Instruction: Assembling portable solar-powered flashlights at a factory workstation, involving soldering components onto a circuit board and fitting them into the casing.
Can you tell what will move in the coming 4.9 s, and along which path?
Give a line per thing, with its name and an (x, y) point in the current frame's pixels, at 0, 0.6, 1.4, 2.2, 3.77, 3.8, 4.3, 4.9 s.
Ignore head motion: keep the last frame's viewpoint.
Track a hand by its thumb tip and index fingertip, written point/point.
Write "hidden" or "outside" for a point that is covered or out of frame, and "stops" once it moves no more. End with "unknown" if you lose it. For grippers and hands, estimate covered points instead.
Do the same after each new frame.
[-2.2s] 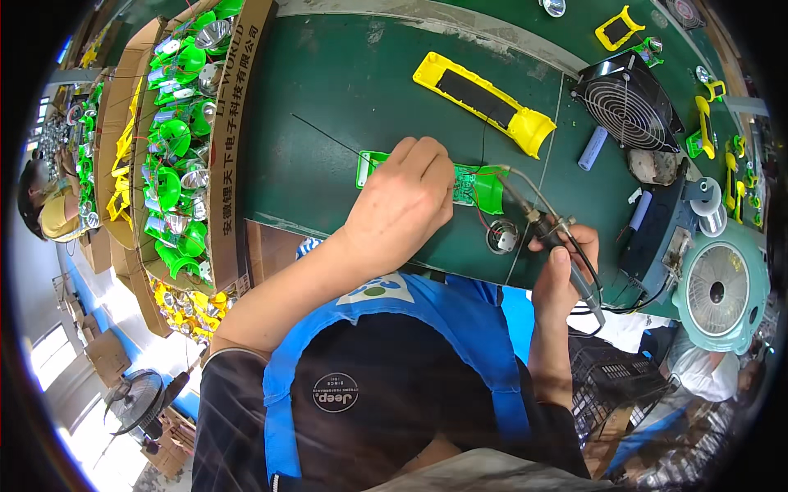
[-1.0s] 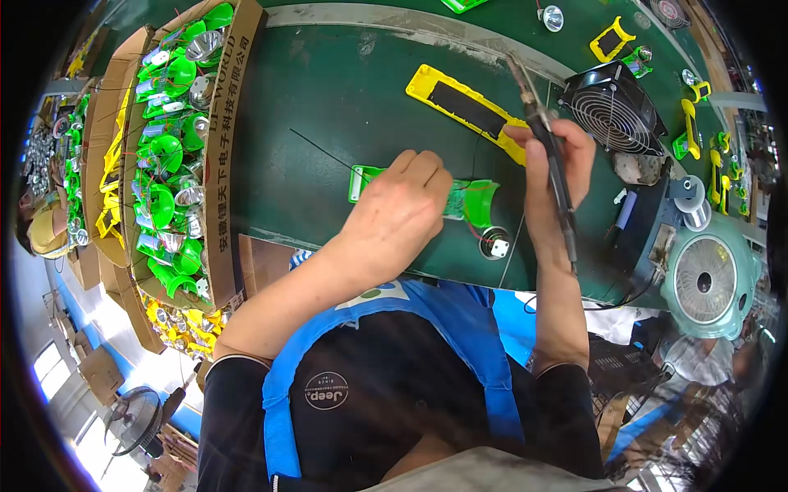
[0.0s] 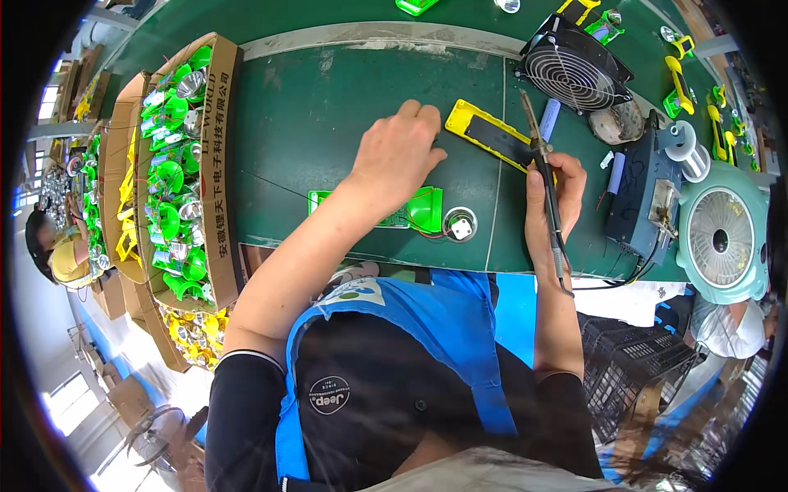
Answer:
soldering iron: (544, 178) (514, 195) (521, 177) (522, 178) (530, 186) (531, 187) (529, 185) (542, 161)
green flashlight casing with circuit board: (379, 210) (379, 210) (379, 210) (379, 210) (379, 210) (379, 210) (379, 210) (397, 213)
yellow casing with solar panel: (497, 138) (465, 166) stops
left hand: (434, 148)/(430, 134) (410, 153)/(419, 149) (422, 154)/(420, 148) (408, 151)/(411, 149) (418, 146)/(413, 151) (417, 147)/(413, 151) (419, 148)/(419, 149) (435, 210)/(439, 204)
right hand: (529, 170)/(548, 158) (496, 206)/(519, 181) (522, 182)/(530, 165) (528, 171)/(526, 167) (542, 188)/(543, 179) (542, 188)/(543, 180) (540, 188)/(542, 179) (539, 167)/(549, 154)

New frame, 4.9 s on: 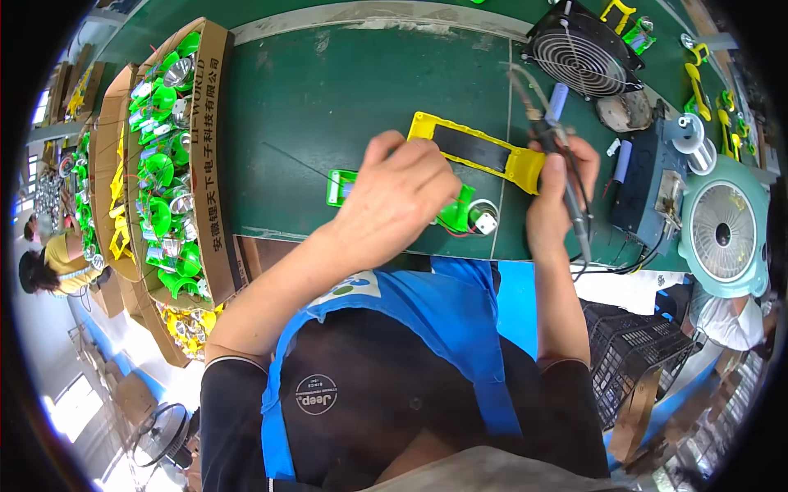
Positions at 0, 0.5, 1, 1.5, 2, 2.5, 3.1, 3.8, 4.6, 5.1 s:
soldering iron: (552, 148) (564, 183) (554, 189) (557, 193) (579, 205) (534, 188) (554, 182) (533, 213) (532, 222) (556, 217)
green flashlight casing with circuit board: (400, 199) (410, 182) (412, 181) (413, 182) (413, 180) (412, 180) (417, 186) stops
yellow casing with solar panel: (475, 150) (454, 156) (456, 158) (455, 158) (453, 157) stops
left hand: (440, 197)/(445, 190) (455, 167)/(457, 163) (457, 163)/(455, 164) (456, 161)/(453, 163) (457, 164)/(455, 164) (459, 165)/(457, 165) (378, 154)/(372, 147) (412, 199)/(418, 196) stops
right hand: (549, 154)/(558, 140) (579, 179)/(565, 170) (559, 179)/(556, 177) (562, 185)/(560, 181) (588, 204)/(583, 195) (540, 196)/(546, 183) (565, 192)/(565, 177) (542, 201)/(534, 197) (533, 217)/(532, 206) (575, 222)/(565, 205)

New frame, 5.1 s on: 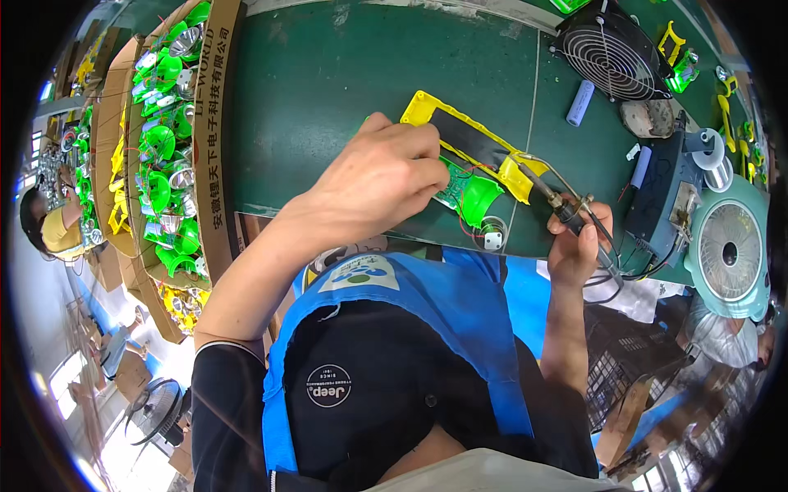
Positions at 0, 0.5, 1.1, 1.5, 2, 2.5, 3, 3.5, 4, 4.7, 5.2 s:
soldering iron: (571, 219) (579, 212) (572, 206) (600, 212) hidden hidden hidden (582, 194) (597, 199) (495, 138) (504, 89)
green flashlight casing with circuit board: (436, 176) (429, 190) outside outside stops
yellow casing with solar panel: (472, 141) (452, 164) outside outside stops
bunch of yellow solar panel casings: (119, 184) (119, 184) (119, 184) (119, 184) (142, 147) (140, 120) (90, 140) (403, 51) (437, 46) stops
yellow casing with solar panel: hidden hidden hidden hidden hidden hidden hidden hidden (419, 185) (447, 112) (447, 112)
green flashlight casing with circuit board: hidden hidden hidden hidden (178, 38) (178, 38) (178, 38) hidden hidden (183, 36) (136, 48)
left hand: (426, 184)/(435, 177) (385, 190)/(408, 159) outside (90, 143)/(79, 124) (144, 178)/(124, 124) (154, 136)/(130, 110) (105, 144)/(83, 137) (384, 88)/(413, 32) (480, 226)/(515, 167) (164, 56)/(169, 30) (144, 61)/(138, 32)
right hand: (590, 225)/(581, 207) (598, 226)/(589, 208) (592, 217)/(585, 201) (614, 212)/(612, 195) (614, 210)/(610, 188) (618, 202)/(608, 184) (606, 207)/(600, 195) (603, 210)/(597, 187) (614, 216)/(611, 193) (507, 162)/(515, 135) (521, 95)/(517, 74)

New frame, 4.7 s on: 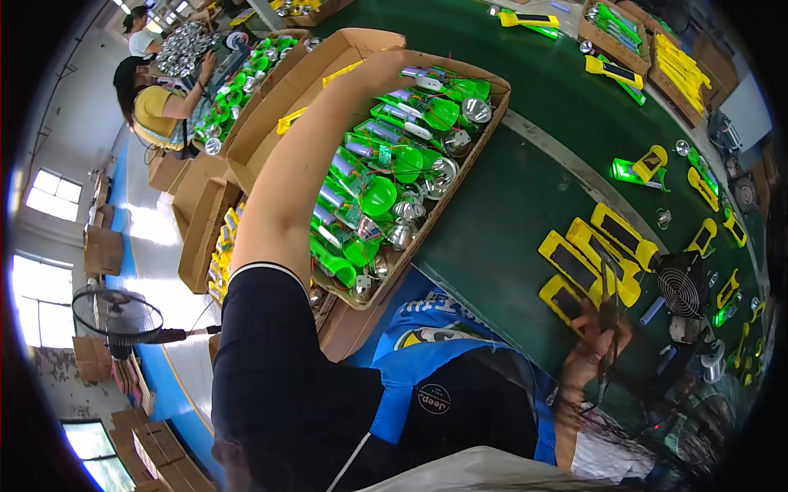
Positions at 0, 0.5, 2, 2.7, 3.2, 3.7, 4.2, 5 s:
soldering iron: (608, 314) (625, 286) (592, 375) (586, 373) (599, 375) (589, 374) (591, 375) (635, 351)
green flashlight casing with circuit board: (443, 84) (418, 57) (569, 310) (565, 308) (567, 309) (568, 307) (568, 309) (553, 307)
left hand: (415, 82)/(432, 64) (409, 72)/(424, 43) (561, 316)/(569, 312) (557, 317)/(563, 314) (558, 314)/(563, 313) (557, 316)/(563, 314) (558, 314)/(563, 313) (581, 331)/(587, 321)
right hand: (611, 330)/(617, 316) (632, 294)/(634, 280) (596, 375)/(599, 373) (585, 374)/(593, 373) (606, 381)/(608, 374) (590, 372)/(595, 369) (597, 374)/(598, 370) (632, 361)/(645, 351)

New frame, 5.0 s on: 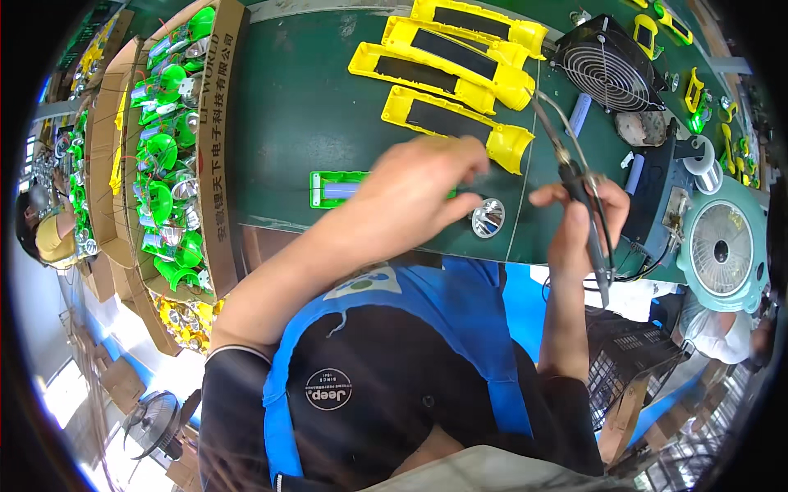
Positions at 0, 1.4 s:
soldering iron: (575, 191) (523, 178)
yellow casing with solar panel: (456, 125) (456, 153)
left hand: (471, 191)/(472, 176) (418, 135)/(418, 130)
right hand: (575, 209)/(593, 184) (522, 170)/(524, 168)

